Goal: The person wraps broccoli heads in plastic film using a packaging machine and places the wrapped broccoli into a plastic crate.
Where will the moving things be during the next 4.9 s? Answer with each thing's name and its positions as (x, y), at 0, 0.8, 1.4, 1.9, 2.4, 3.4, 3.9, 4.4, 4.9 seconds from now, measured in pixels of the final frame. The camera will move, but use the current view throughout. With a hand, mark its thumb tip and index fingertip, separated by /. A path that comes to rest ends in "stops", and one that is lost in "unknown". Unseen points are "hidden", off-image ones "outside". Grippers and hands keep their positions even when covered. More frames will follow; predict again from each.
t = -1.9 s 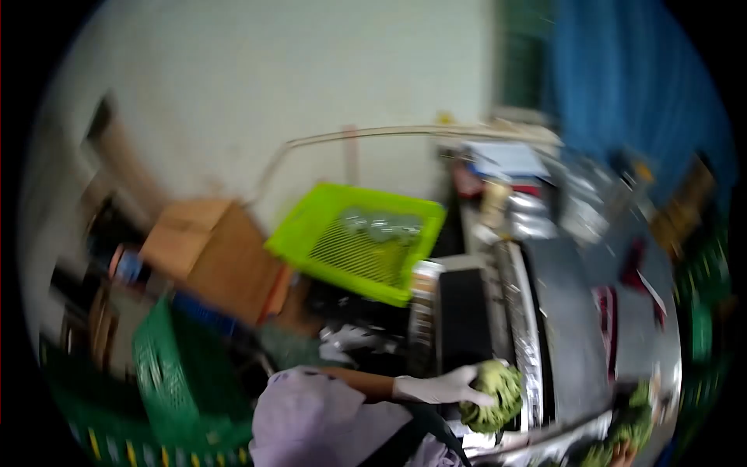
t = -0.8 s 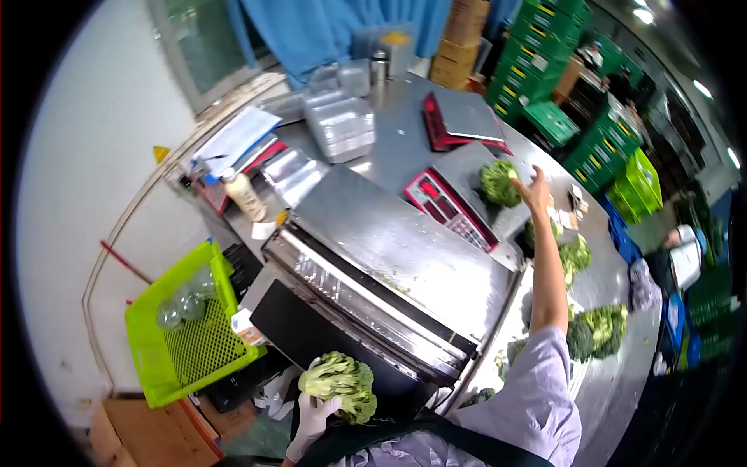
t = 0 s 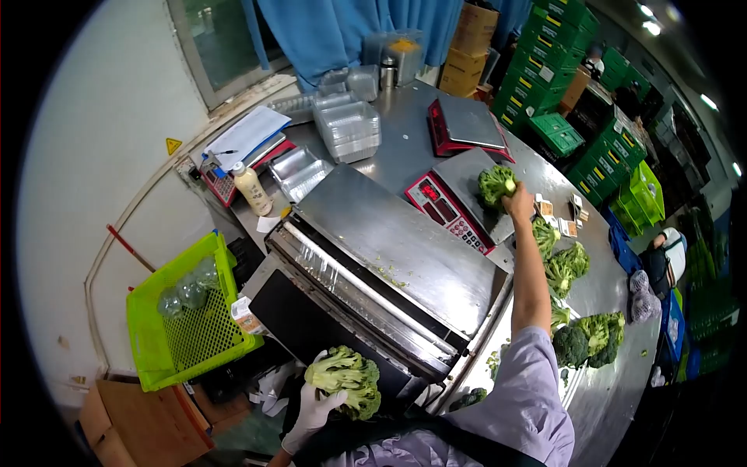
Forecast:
large broccoli head: (345, 381) (388, 243) (391, 248) (393, 249) (393, 249) (393, 249) (386, 253) (389, 259) (384, 288)
small broccoli head: (497, 187) (414, 208) (411, 208) (414, 209) (417, 213) (417, 213) (415, 216) (398, 235) (407, 239)
clear plastic film: hidden hidden hidden hidden (353, 290) (414, 223) (397, 238) (389, 253) (389, 265)
left hand: (345, 393)/(326, 354) (386, 261)/(360, 209) (372, 261)/(367, 215) (342, 239)/(350, 217) (309, 252)/(320, 250) (400, 173)/(408, 164) (364, 252)/(387, 205) (360, 253)/(368, 229) (406, 209)/(355, 235)
right hand: (501, 197)/(515, 184) (420, 230)/(432, 212) (421, 240)/(415, 217) (424, 241)/(426, 215) (419, 316)/(412, 298) (458, 216)/(469, 211) (389, 287)/(441, 242) (400, 291)/(433, 264) (442, 242)/(433, 281)

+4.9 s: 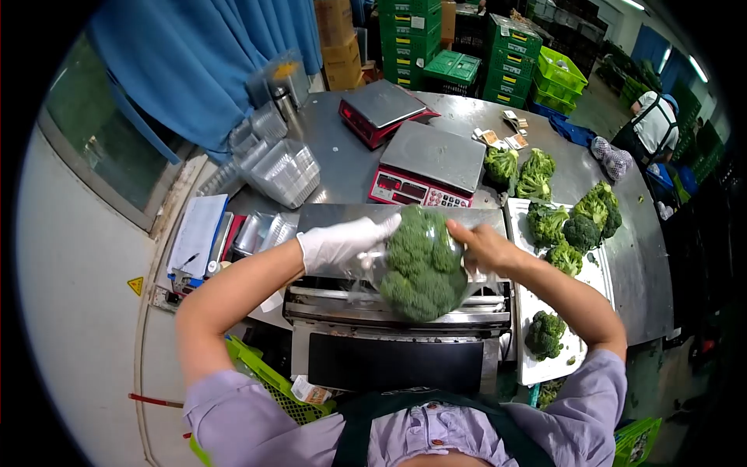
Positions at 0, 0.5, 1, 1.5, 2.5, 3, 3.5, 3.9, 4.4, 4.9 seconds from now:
large broccoli head: (421, 287) (420, 395) (419, 412) (417, 411) (416, 415) (409, 417) (418, 444) (429, 448) (468, 452) (449, 423)
small broccoli head: (420, 236) (416, 349) (412, 377) (407, 375) (405, 378) (408, 376) (391, 410) (421, 408) (472, 414) (443, 380)
clear plastic film: (418, 266) (417, 367) (411, 388) (410, 390) (409, 391) (407, 390) (430, 420) (428, 423) (464, 425) (442, 396)
left hand: (404, 212)/(372, 261) (392, 335)/(368, 379) (389, 363)/(379, 397) (363, 381)/(366, 395) (345, 377)/(337, 381) (402, 392)/(406, 380) (409, 394)/(425, 380) (430, 380)/(449, 372) (369, 373)/(387, 341) (434, 399)/(415, 349)
right hand: (449, 220)/(457, 256) (443, 332)/(457, 369) (436, 360)/(452, 374) (459, 381)/(465, 388) (473, 373)/(478, 390) (424, 405)/(425, 389) (491, 381)/(500, 363) (409, 353)/(415, 349) (423, 372)/(418, 414) (486, 380)/(467, 355)

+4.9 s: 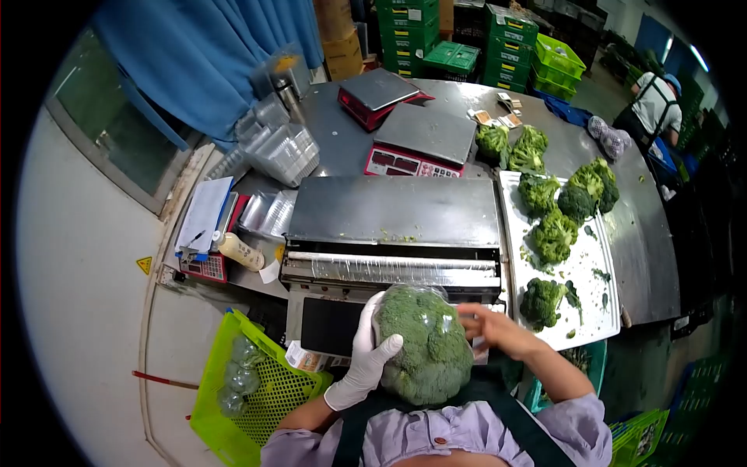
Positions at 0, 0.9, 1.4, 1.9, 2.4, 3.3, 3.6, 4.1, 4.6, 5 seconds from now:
large broccoli head: (426, 368) (389, 219) (399, 218) (399, 218) (394, 219) (386, 387) (392, 389) (391, 389) (389, 396) (374, 426)
small broccoli head: (416, 315) (395, 174) (408, 181) (408, 181) (405, 181) (387, 351) (384, 352) (386, 351) (380, 353) (354, 404)
clear plastic film: (421, 343) (393, 201) (402, 204) hidden hidden hidden hidden hidden hidden hidden
clear plastic film: hidden hidden (394, 260) (407, 202) (399, 203) (385, 365) (387, 358) (388, 365) (385, 372) (380, 400)
left hand: (407, 336)/(393, 293) (343, 228)/(363, 213) (343, 262)/(351, 255) (281, 189)/(286, 188) (385, 246)/(385, 174) (364, 328)/(384, 349) (350, 353)/(356, 379) (324, 357)/(320, 367) (374, 369)/(383, 360) (369, 391)/(385, 373)
right hand: (468, 328)/(450, 307) (431, 217)/(406, 207) (451, 274)/(443, 267) (528, 200)/(518, 199) (418, 248)/(435, 185) (406, 331)/(397, 358) (430, 356)/(447, 376) (456, 346)/(468, 360) (406, 367)/(409, 359) (421, 328)/(433, 320)

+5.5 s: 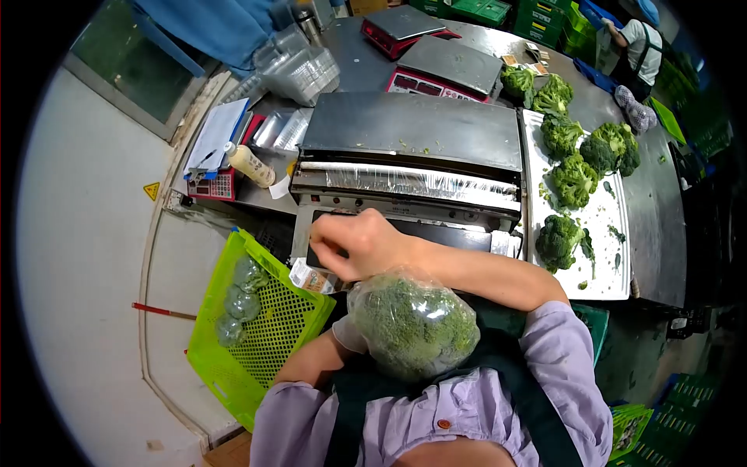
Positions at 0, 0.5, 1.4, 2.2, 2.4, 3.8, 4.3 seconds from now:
large broccoli head: (423, 342) (425, 332) (309, 312) (218, 360) (225, 362) hidden hidden
small broccoli head: (391, 305) (432, 298) (271, 299) (202, 350) (208, 353) hidden hidden
clear plastic film: (409, 323) (425, 320) (295, 304) (208, 355) (213, 358) hidden hidden
left hand: (413, 286)/(430, 271) (339, 242)/(356, 228) (258, 321)/(245, 306) (205, 348)/(188, 358) (210, 352)/(193, 359) (357, 236)/(362, 227) (448, 256)/(454, 249)
right hand: (320, 247)/(324, 241) (357, 298)/(367, 301) (317, 271)/(318, 275) (327, 303)/(330, 304) (325, 312)/(328, 314) (450, 283)/(451, 281) (610, 171)/(611, 175)

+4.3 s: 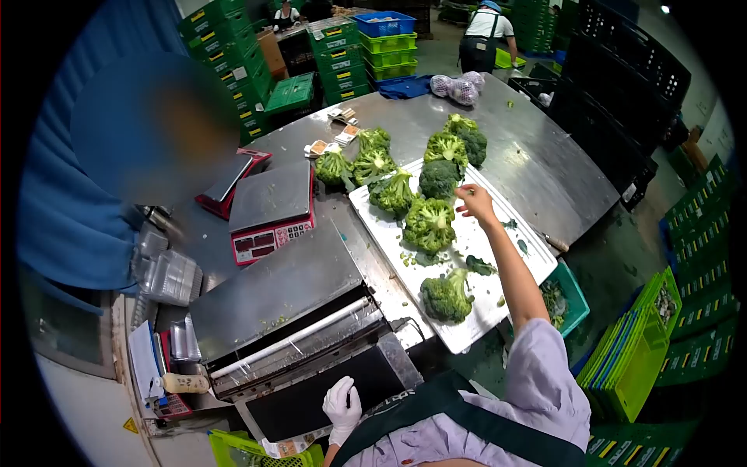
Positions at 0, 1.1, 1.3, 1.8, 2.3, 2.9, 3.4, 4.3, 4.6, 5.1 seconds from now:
dark green broccoli head: (439, 179) (362, 170) (288, 193) (261, 201) (264, 199) (227, 266) (233, 312) (233, 312) (242, 296) (309, 398)
clear plastic film: hidden hidden hidden hidden hidden hidden (274, 356) (217, 294) (242, 298) (291, 395)
left hand: (353, 388)/(351, 382) (350, 389)/(348, 384) (348, 391)/(345, 386) (345, 387)/(340, 381) (346, 391)/(340, 380) (343, 387)/(340, 383) (245, 380)/(246, 370) (188, 307)/(182, 290) (247, 330)/(217, 284) (284, 419)/(287, 404)
right hand: (453, 192)/(459, 190) (396, 195)/(377, 186) (323, 202)/(302, 200) (284, 213)/(267, 197) (265, 209)/(280, 181) (250, 264)/(249, 245) (306, 305)/(290, 301) (249, 276)/(244, 231) (274, 319)/(258, 266) (316, 403)/(336, 374)

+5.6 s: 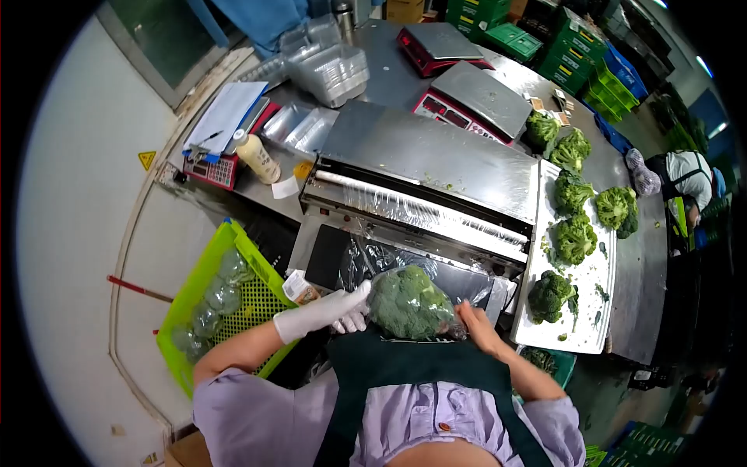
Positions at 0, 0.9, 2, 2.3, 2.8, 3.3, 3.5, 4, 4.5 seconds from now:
dark green broccoli head: (410, 304) (429, 315) (463, 353) (443, 321) (250, 303) (255, 290) (251, 296) hidden hidden
clear plastic film: (411, 292) (427, 315) (457, 356) (438, 323) (242, 305) (251, 289) (249, 294) hidden hidden
left hand: (366, 282)/(364, 319) (423, 280)/(430, 277) (389, 292)/(405, 295) (405, 333)/(419, 292) (229, 319)/(231, 295) (251, 287)/(237, 286) (246, 284)/(234, 283) (411, 284)/(417, 278) (462, 292)/(463, 292)
right hand: (454, 305)/(444, 323) (454, 292)/(458, 299) (466, 324)/(448, 327) (471, 273)/(457, 287) (346, 293)/(343, 285) (360, 307)/(360, 307) (373, 310)/(373, 310) (488, 307)/(486, 304) (617, 251)/(617, 250)

